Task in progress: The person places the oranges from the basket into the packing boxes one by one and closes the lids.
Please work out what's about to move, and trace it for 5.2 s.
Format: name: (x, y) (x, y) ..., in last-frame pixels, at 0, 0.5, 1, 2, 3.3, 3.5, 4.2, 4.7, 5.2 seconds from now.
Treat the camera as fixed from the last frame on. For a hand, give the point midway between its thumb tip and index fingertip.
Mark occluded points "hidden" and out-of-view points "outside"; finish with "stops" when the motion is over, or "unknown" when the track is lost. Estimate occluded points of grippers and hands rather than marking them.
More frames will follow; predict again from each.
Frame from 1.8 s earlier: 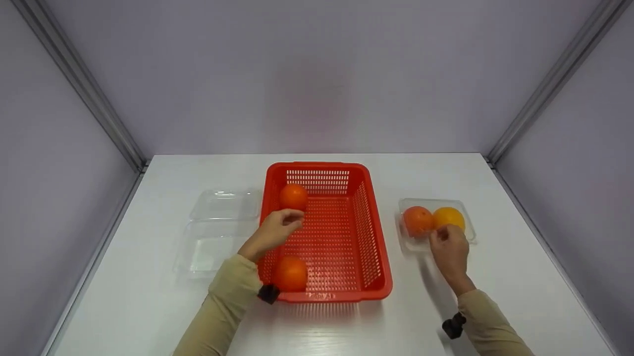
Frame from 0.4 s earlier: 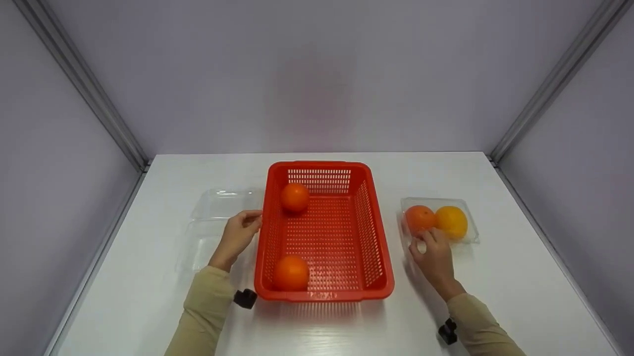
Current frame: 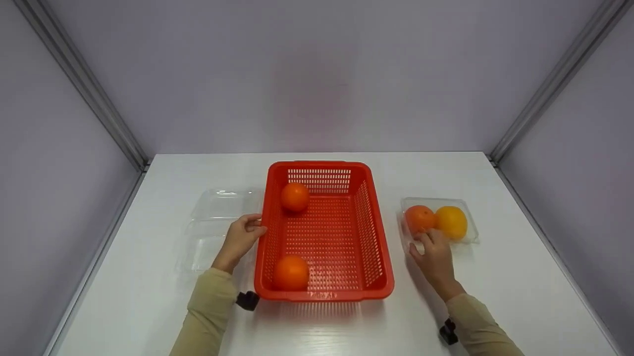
right hand: (412, 239) (413, 238) (413, 239) (410, 237) (380, 228) stops

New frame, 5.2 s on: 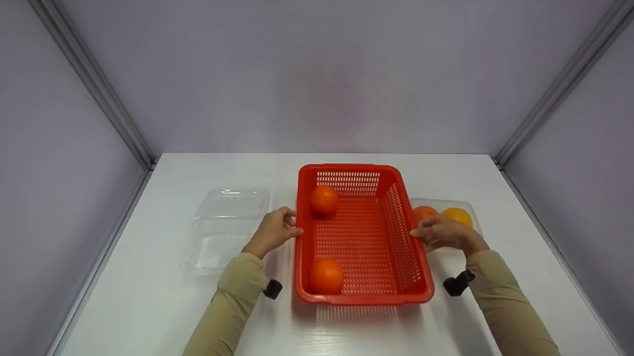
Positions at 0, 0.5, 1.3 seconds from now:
left hand: (302, 223) (304, 219) (321, 217)

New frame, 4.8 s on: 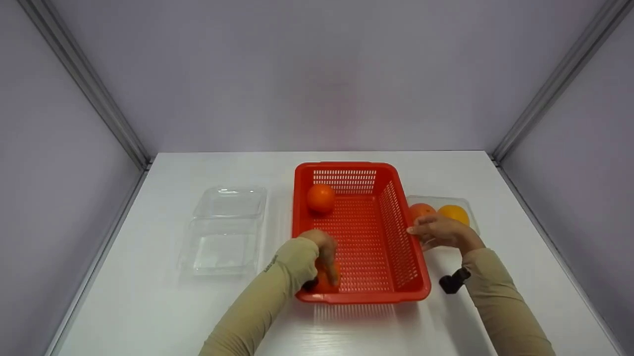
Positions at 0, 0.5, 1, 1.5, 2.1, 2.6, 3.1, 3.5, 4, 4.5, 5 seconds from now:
orange: (325, 275) (325, 275) (326, 275) (326, 275) (329, 274) (330, 271) (331, 268) (333, 264) (333, 260) stops
left hand: (330, 274) (326, 278) (324, 280) (322, 278) (324, 277) (331, 268) (333, 267) (336, 262) (337, 260) stops

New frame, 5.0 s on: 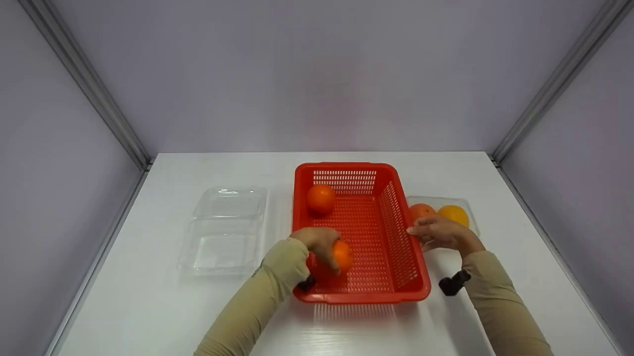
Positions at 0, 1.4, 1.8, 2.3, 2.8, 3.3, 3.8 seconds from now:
orange: (336, 257) (335, 254) (335, 252) (333, 250) (330, 248) (327, 245) (323, 242)
left hand: (339, 258) (340, 252) (339, 250) (337, 249) (335, 247) (332, 244) (329, 242)

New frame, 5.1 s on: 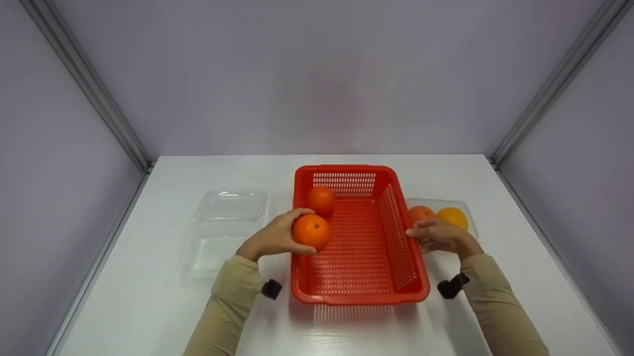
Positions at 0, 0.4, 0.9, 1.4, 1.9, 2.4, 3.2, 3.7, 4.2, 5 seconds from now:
orange: (311, 232) (307, 231) (301, 230) (296, 229) (290, 230) (286, 229) (279, 229) (276, 229) (271, 229) (262, 230)
left hand: (317, 230) (313, 229) (307, 227) (302, 226) (298, 226) (292, 225) (287, 226) (284, 227) (279, 226) (270, 226)

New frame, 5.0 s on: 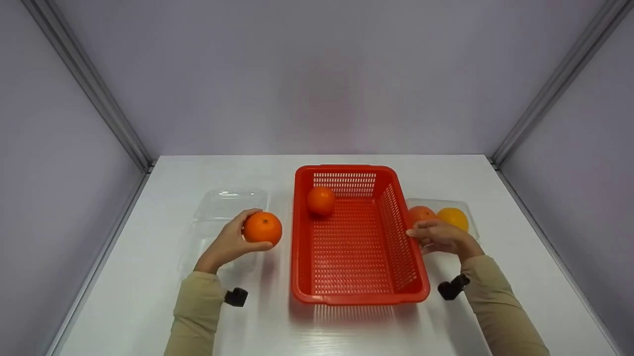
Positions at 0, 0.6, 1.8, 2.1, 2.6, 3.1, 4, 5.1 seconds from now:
orange: (263, 229) (257, 232) (247, 234) (246, 235) (243, 236) (242, 237) (239, 239) (238, 243)
left hand: (270, 226) (263, 228) (253, 228) (252, 230) (249, 231) (247, 231) (245, 234) (244, 238)

